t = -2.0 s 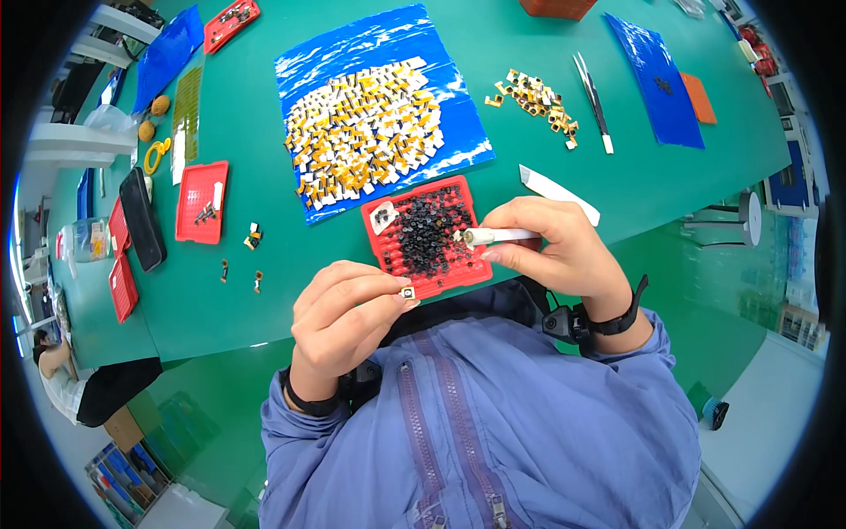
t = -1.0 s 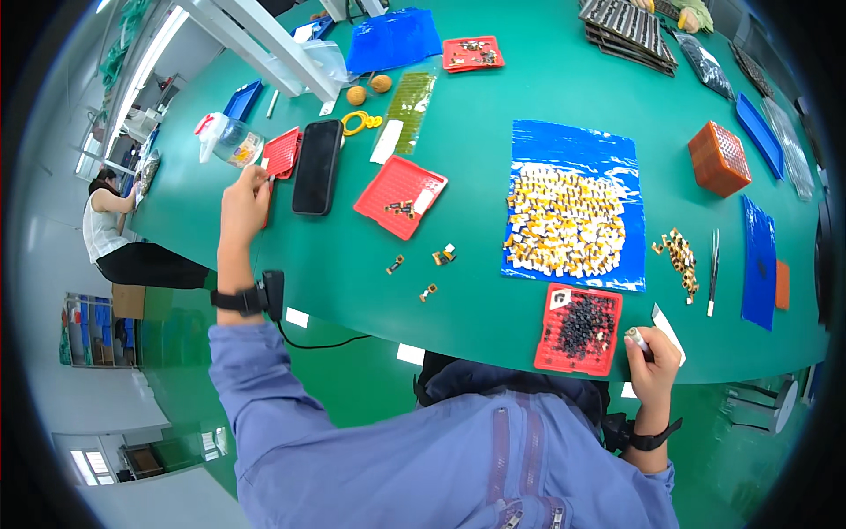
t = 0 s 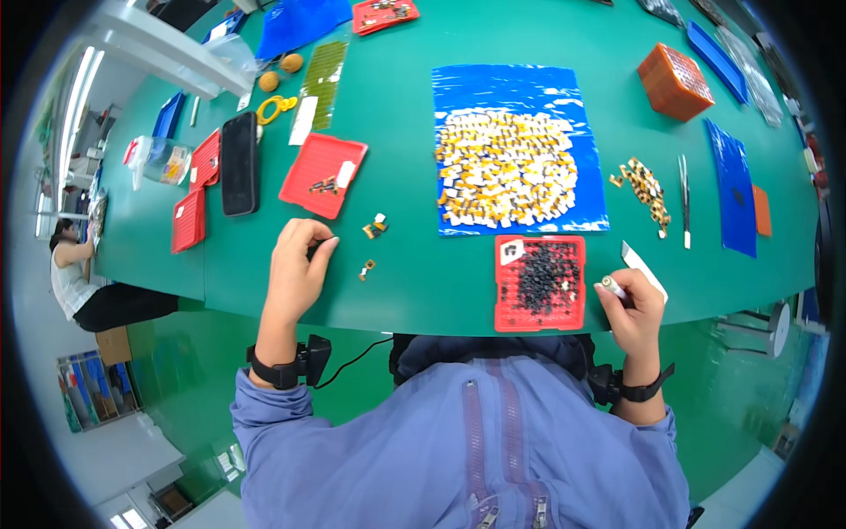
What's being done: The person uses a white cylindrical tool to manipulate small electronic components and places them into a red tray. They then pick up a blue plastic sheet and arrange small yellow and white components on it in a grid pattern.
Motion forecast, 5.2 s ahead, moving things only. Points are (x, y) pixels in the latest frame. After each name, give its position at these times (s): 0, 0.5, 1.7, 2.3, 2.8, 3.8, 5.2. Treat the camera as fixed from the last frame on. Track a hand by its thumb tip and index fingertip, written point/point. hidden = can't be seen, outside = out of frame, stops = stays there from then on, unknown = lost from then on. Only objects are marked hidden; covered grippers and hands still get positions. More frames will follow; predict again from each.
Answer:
white cylindrical tool: (616, 288) (568, 307) (531, 328) (554, 318) (545, 315) (568, 322) (645, 267)
small gold flex component: (315, 246) (418, 297) (504, 325) (512, 319) (516, 314) (523, 333) hidden
left hand: (331, 243)/(325, 237) (427, 306)/(425, 285) (498, 317)/(493, 314) (505, 313)/(503, 309) (507, 308)/(504, 303) (509, 337)/(513, 332) (203, 163)/(200, 157)
right hand: (600, 286)/(606, 285) (572, 318)/(563, 307) (546, 341)/(547, 333) (558, 321)/(553, 314) (562, 316)/(563, 316) (561, 327)/(556, 316) (630, 270)/(628, 270)

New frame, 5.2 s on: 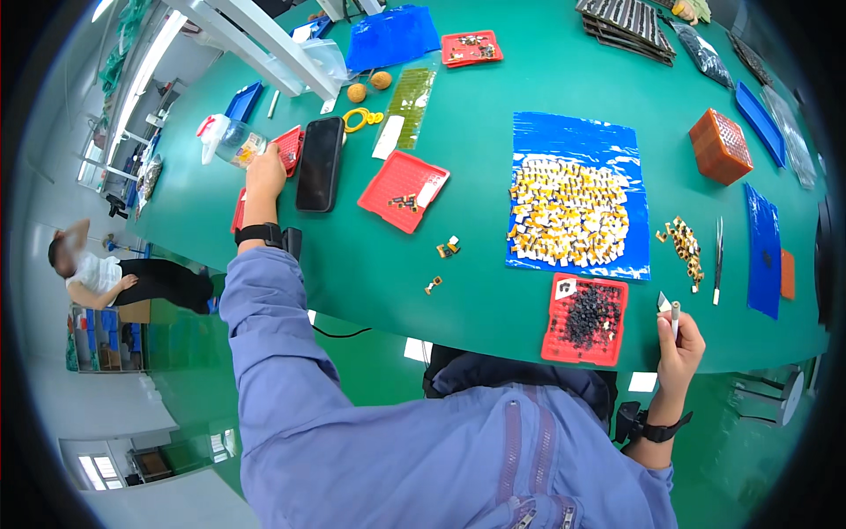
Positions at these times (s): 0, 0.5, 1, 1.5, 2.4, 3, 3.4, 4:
white cylindrical tool: (675, 317) (674, 323) (646, 330) (576, 350) (599, 346) (590, 345) (613, 333) (632, 327)
small gold flex component: (432, 284) (432, 284) (475, 290) (560, 345) (565, 342) (570, 340) (572, 339) (566, 364)
left hand: (277, 154)/(276, 147) (421, 277)/(418, 261) (467, 290)/(469, 285) (554, 341)/(554, 334) (562, 335)/(555, 331) unknown
right hand: (662, 319)/(661, 319) (659, 321)/(665, 318) (637, 335)/(637, 325) (596, 349)/(591, 362) (598, 353)/(598, 351) (605, 344)/(602, 347) (604, 344)/(617, 334) (622, 331)/(629, 325)

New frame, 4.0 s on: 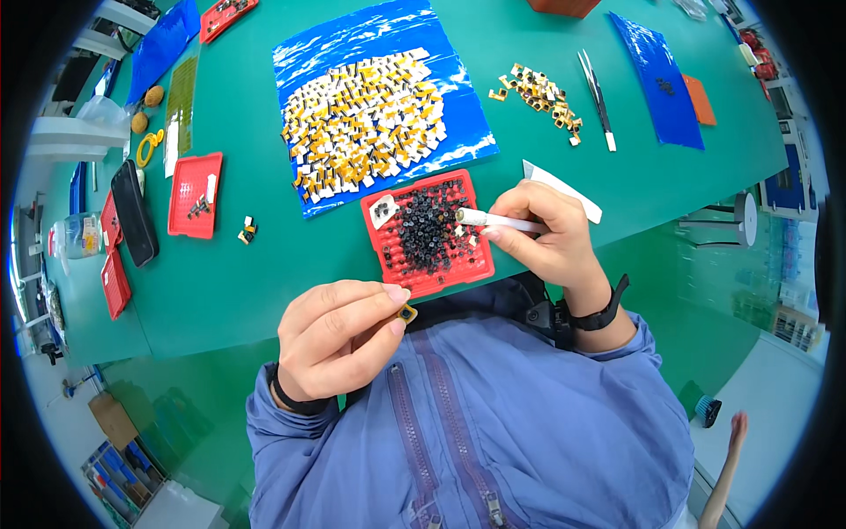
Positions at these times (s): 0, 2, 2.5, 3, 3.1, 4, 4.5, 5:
white cylindrical tool: (500, 221) (603, 114) (596, 105) (582, 69) (581, 69) (582, 159) (651, 154) (654, 158)
left hand: (398, 314)/(395, 326) (336, 270)/(335, 259) (335, 273)/(334, 262) (336, 270)/(334, 259) (334, 270)/(331, 259) (299, 266)/(294, 258) (120, 76)/(113, 72) (163, 78)/(153, 81)
right hand: (486, 231)/(494, 220) (559, 129)/(548, 108) (554, 122)/(541, 97) (545, 102)/(542, 96) (543, 104)/(544, 98) (580, 162)/(582, 154) (630, 161)/(622, 172) (638, 172)/(630, 179)

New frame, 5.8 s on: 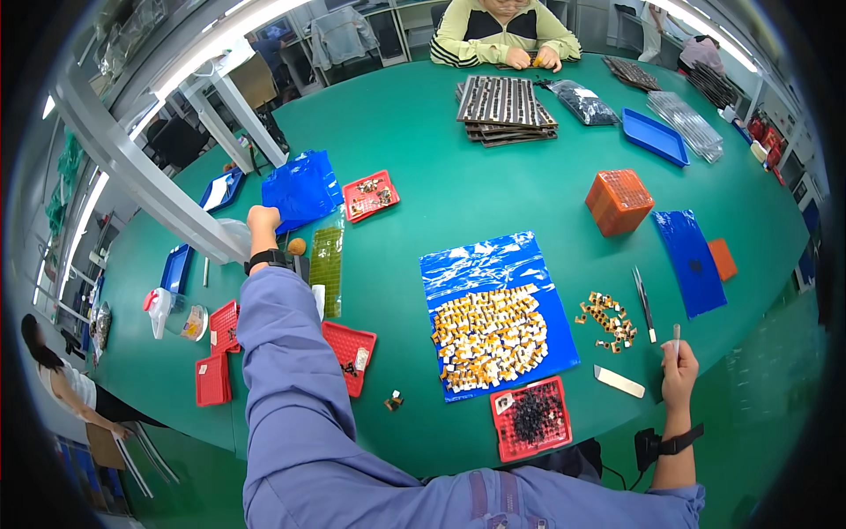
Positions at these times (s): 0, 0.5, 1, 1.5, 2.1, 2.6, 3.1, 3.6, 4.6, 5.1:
white cylindrical tool: (677, 341) (676, 344) (678, 337) (683, 325) (701, 348) stops
blue plastic sheet: (300, 190) (300, 191) (277, 138) (301, 146) (489, 260) (479, 314) (613, 413) (515, 406) (519, 406) (542, 409)
metal tweezers: (645, 304) (645, 304) (645, 304) (645, 304) (645, 304) (645, 304) (645, 304) (642, 301) (611, 369) (755, 267)
white utility knife: (619, 381) (619, 381) (619, 381) (619, 381) (619, 381) (619, 381) (619, 381) (619, 381) (617, 379) (749, 276)
left hand: (274, 213)/(275, 209) (267, 201)/(265, 188) (235, 182)/(235, 162) (203, 238)/(207, 199) (405, 274)/(413, 237) (362, 354)/(354, 289) (534, 476)/(514, 400) (465, 452)/(424, 404) (463, 447)/(425, 403) (490, 454)/(455, 405)
right hand: (671, 345)/(666, 354) (670, 347)/(665, 355) (666, 344)/(660, 341) (677, 333)/(683, 325) (665, 325)/(662, 294) (620, 355)/(604, 331) (613, 447)/(598, 415) (638, 297)/(643, 282) (622, 379)/(624, 371) (742, 271)/(743, 273)

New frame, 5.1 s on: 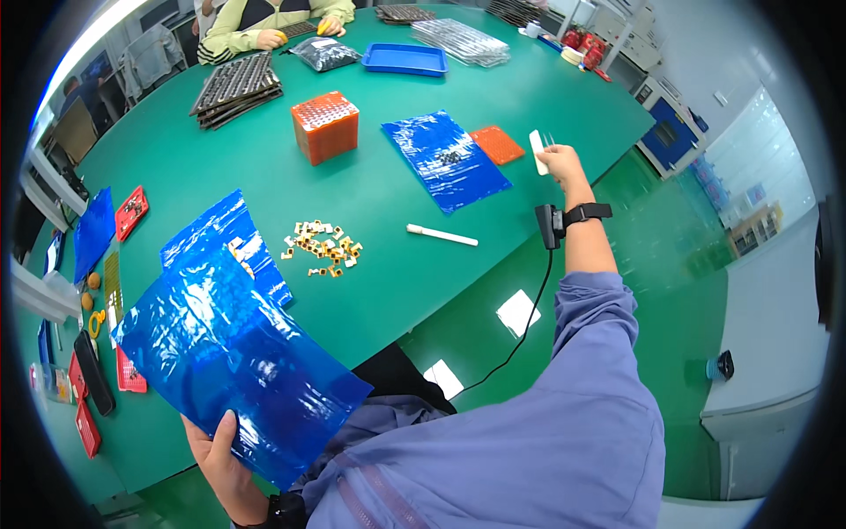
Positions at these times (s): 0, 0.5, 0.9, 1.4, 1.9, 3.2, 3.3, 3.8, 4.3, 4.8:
blue plastic sheet: (238, 357) (227, 356) (226, 357) (233, 366) (285, 347) (362, 282) (361, 283) (361, 282) stops
metal tweezers: (550, 143) (558, 149) (557, 162) stops
bunch of yellow and white components: (324, 246) (324, 246) (324, 246) (296, 249) hidden (378, 206) stops
small yellow and white component: hidden hidden hidden hidden hidden (399, 222) (399, 222) (387, 238) (366, 278) (366, 278)
left hand: (228, 417)/(189, 376) (217, 413)/(177, 375) (217, 407)/(180, 370) (225, 418)/(186, 382) (269, 396)/(238, 352) (359, 331)/(292, 282) (360, 340)/(293, 285) (370, 360)/(312, 293) (372, 362)/(322, 294) (373, 369)/(349, 316)
right hand: (535, 153)/(538, 156) (554, 150)/(562, 149) (419, 210)/(411, 164) (314, 282)/(291, 233) (360, 233)/(342, 219) (408, 224)/(409, 217) (408, 225)/(410, 219) (398, 234)/(401, 231) (428, 220)/(424, 211) (417, 224)/(418, 221)

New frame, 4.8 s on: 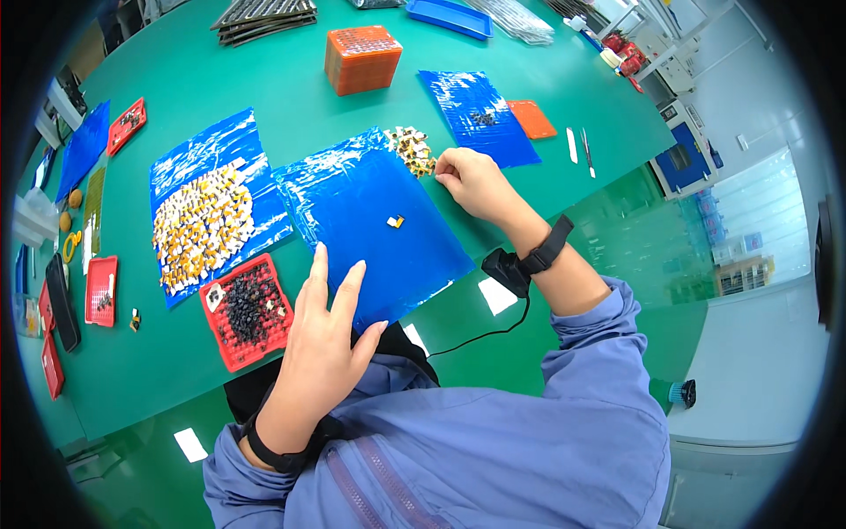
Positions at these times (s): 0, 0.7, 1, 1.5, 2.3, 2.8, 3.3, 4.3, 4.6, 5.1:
bunch of yellow and white components: (412, 149) (412, 149) (412, 149) (412, 149) (399, 146) (399, 143) (401, 144) (341, 194) stops
small yellow and white component: (436, 176) (415, 214) (406, 233) stops
left hand: (372, 325)/(358, 262) (380, 328)/(375, 287) (380, 326)/(375, 286) (375, 325)/(368, 286) (373, 328)/(369, 288) (377, 329)/(373, 287) (379, 324)/(376, 284) (368, 344)/(358, 299) (249, 327)/(243, 285) (322, 193)/(322, 177)
right hand: (441, 178)/(442, 175) (425, 211)/(424, 205) (413, 231)/(410, 225) (414, 196)/(406, 179) (393, 166)/(395, 125) (397, 141)/(403, 134) (392, 134)/(399, 134) (374, 186)/(368, 175) (380, 188)/(384, 181) (379, 193)/(376, 181)

